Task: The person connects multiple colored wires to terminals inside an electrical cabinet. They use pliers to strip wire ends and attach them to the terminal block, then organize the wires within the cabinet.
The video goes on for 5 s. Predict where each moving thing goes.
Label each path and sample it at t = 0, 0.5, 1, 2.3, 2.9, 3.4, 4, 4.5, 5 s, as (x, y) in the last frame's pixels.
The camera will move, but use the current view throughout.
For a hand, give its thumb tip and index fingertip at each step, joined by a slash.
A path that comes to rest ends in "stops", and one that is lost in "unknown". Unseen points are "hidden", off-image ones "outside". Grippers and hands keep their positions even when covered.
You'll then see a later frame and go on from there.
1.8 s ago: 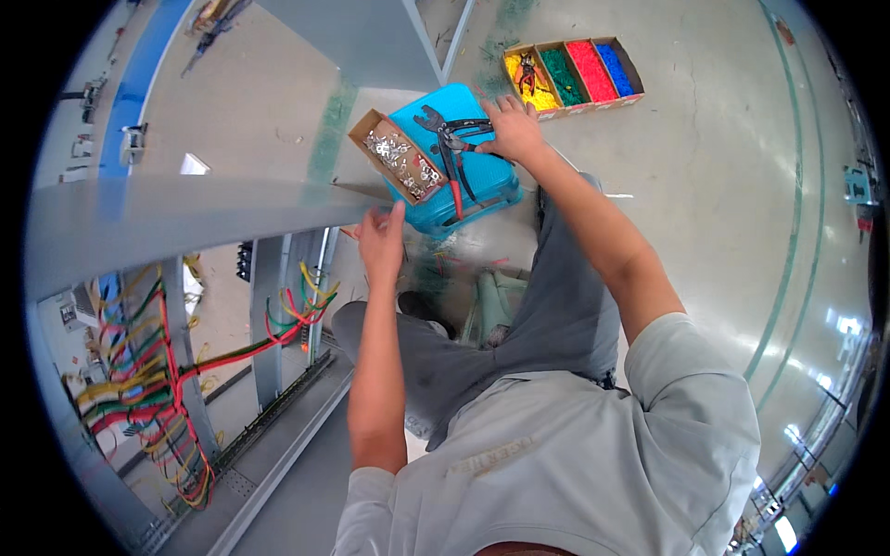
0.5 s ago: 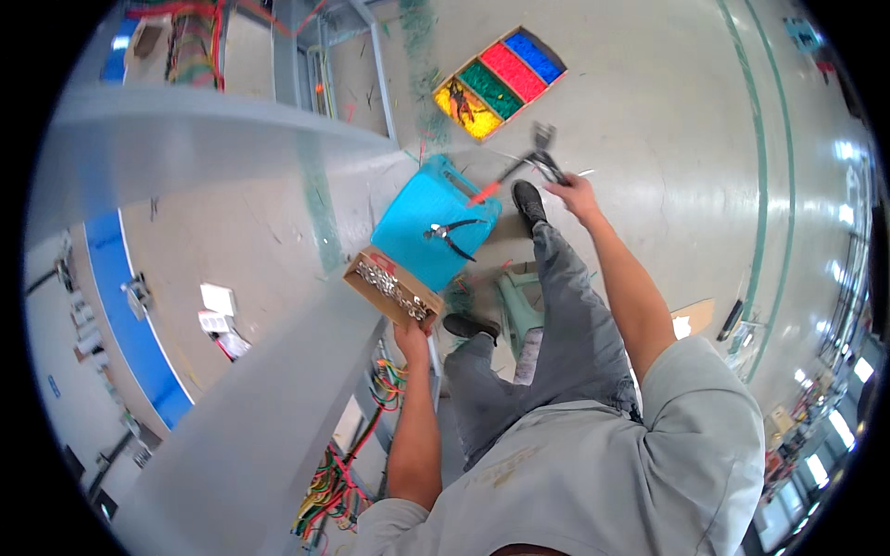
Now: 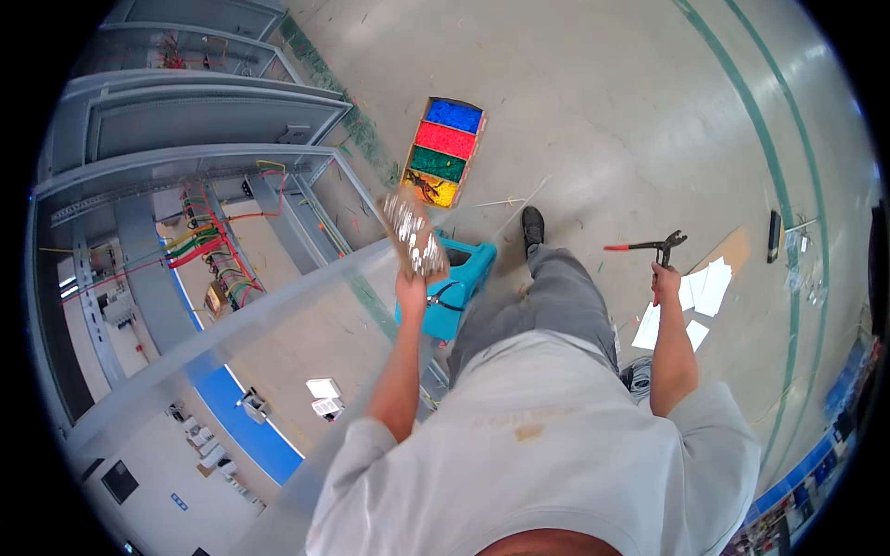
cardboard box of metal lugs: (413, 236) (611, 104) (655, 113) (593, 124) (582, 142) (554, 147) (502, 186) (501, 201) (496, 198)
red-handled crimping tool: (661, 247) (644, 318) (684, 287) (566, 151) (587, 122) (560, 123) (500, 162) (494, 176) (487, 178)
orange-handled wire stripper: (423, 186) (423, 186) (423, 186) (423, 186) (423, 186) (423, 186) (423, 186) (434, 163) (446, 163)
left hand: (421, 273)/(416, 262) (561, 128)/(557, 118) (620, 135)/(611, 126) (621, 161)/(593, 161) (619, 171)/(594, 180) (597, 165)/(576, 177) (534, 191)/(525, 199) (527, 201)/(524, 211) (525, 199)/(518, 206)
right hand: (653, 263)/(656, 271) (633, 324)/(632, 331) (674, 296)/(673, 307) (614, 120)/(602, 129) (585, 127)/(576, 140) (518, 118)/(518, 123) (449, 165)/(454, 162) (438, 178)/(444, 176) (441, 164)/(445, 162)

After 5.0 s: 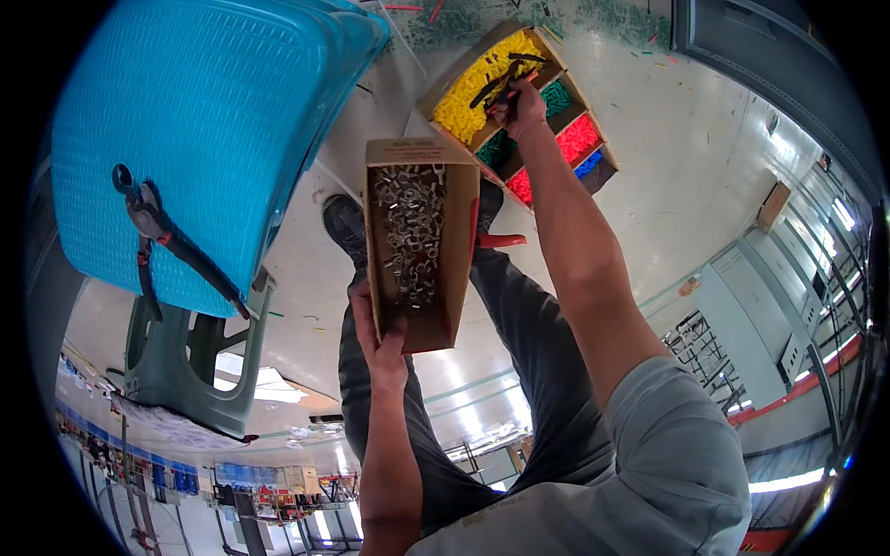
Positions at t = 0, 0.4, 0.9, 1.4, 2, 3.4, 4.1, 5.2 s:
cardboard box of metal lugs: (417, 242) (415, 240) (423, 240) (448, 213) (455, 240) (426, 245) (441, 248) (446, 239)
red-handled crimping tool: (487, 240) (485, 238) (484, 239) (495, 243) (508, 247) (492, 241) (391, 224) (390, 226)
orange-handled wire stripper: (512, 95) (520, 92) (623, 101) (109, 201) (122, 203) (122, 203) (122, 203) (163, 172)
red and black pliers: hidden (517, 103) (614, 85) (116, 176) (131, 169) (131, 169) (131, 169) (148, 183)
black-handled cable cutter: (494, 89) (493, 98) (574, 71) (148, 57) (135, 103) stops
black-handled cable cutter: (528, 60) (528, 60) (528, 60) (528, 60) (528, 60) (537, 80) (79, 302) (80, 156)
left hand: (401, 324)/(378, 276) (404, 318)/(381, 273) (411, 315)/(391, 277) (425, 313)/(405, 273) (427, 314)/(403, 272) (419, 316)/(397, 275) (429, 312)/(409, 272) (429, 314)/(408, 275)
right hand: (510, 80)/(509, 90) (518, 95)/(520, 104) (584, 163)/(581, 139) (204, 226)/(197, 193) (555, 85)/(552, 82) (547, 111)/(554, 107) (209, 282)/(197, 226) (185, 132)/(154, 100)

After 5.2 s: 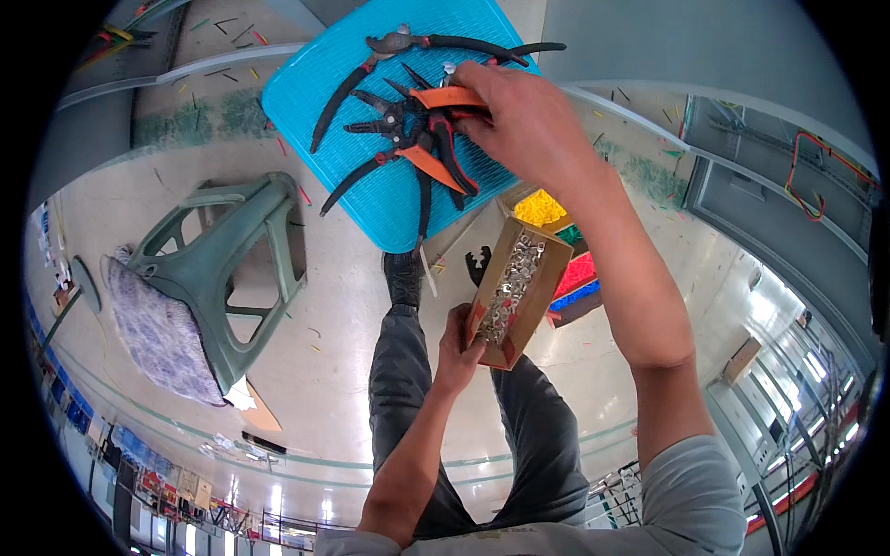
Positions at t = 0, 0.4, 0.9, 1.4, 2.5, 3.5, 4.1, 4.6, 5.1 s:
cardboard box of metal lugs: (516, 289) (517, 290) (518, 292) (517, 292) (519, 302) (522, 273) (482, 289) (469, 288) (485, 288)
red-handled crimping tool: (478, 267) (479, 267) (480, 268) (482, 269) (484, 274) (480, 270) (520, 306) (511, 304) (525, 306)
orange-handled wire stripper: (413, 125) (417, 128) (525, 134) (467, 108) (437, 114) (470, 338) (586, 255) (559, 236) (570, 258)
red and black pliers: (439, 125) (460, 147) (545, 159) (496, 150) hidden (470, 339) hidden hidden hidden
black-handled cable cutter: (462, 71) (462, 71) (462, 71) (462, 71) (462, 71) (531, 286) (601, 274) (582, 258) (598, 277)
divided box of colored sleeves: (563, 250) (563, 250) (563, 250) (563, 250) (563, 250) (563, 250) (563, 250) (561, 236) (579, 261)
right hand: (469, 122)/(462, 85) (462, 135)/(475, 120) (563, 146)/(540, 151) (510, 150)/(503, 156) (478, 163)/(494, 153) (521, 341)/(516, 311) (580, 263)/(576, 274) (553, 251)/(558, 261) (569, 277)/(571, 283)

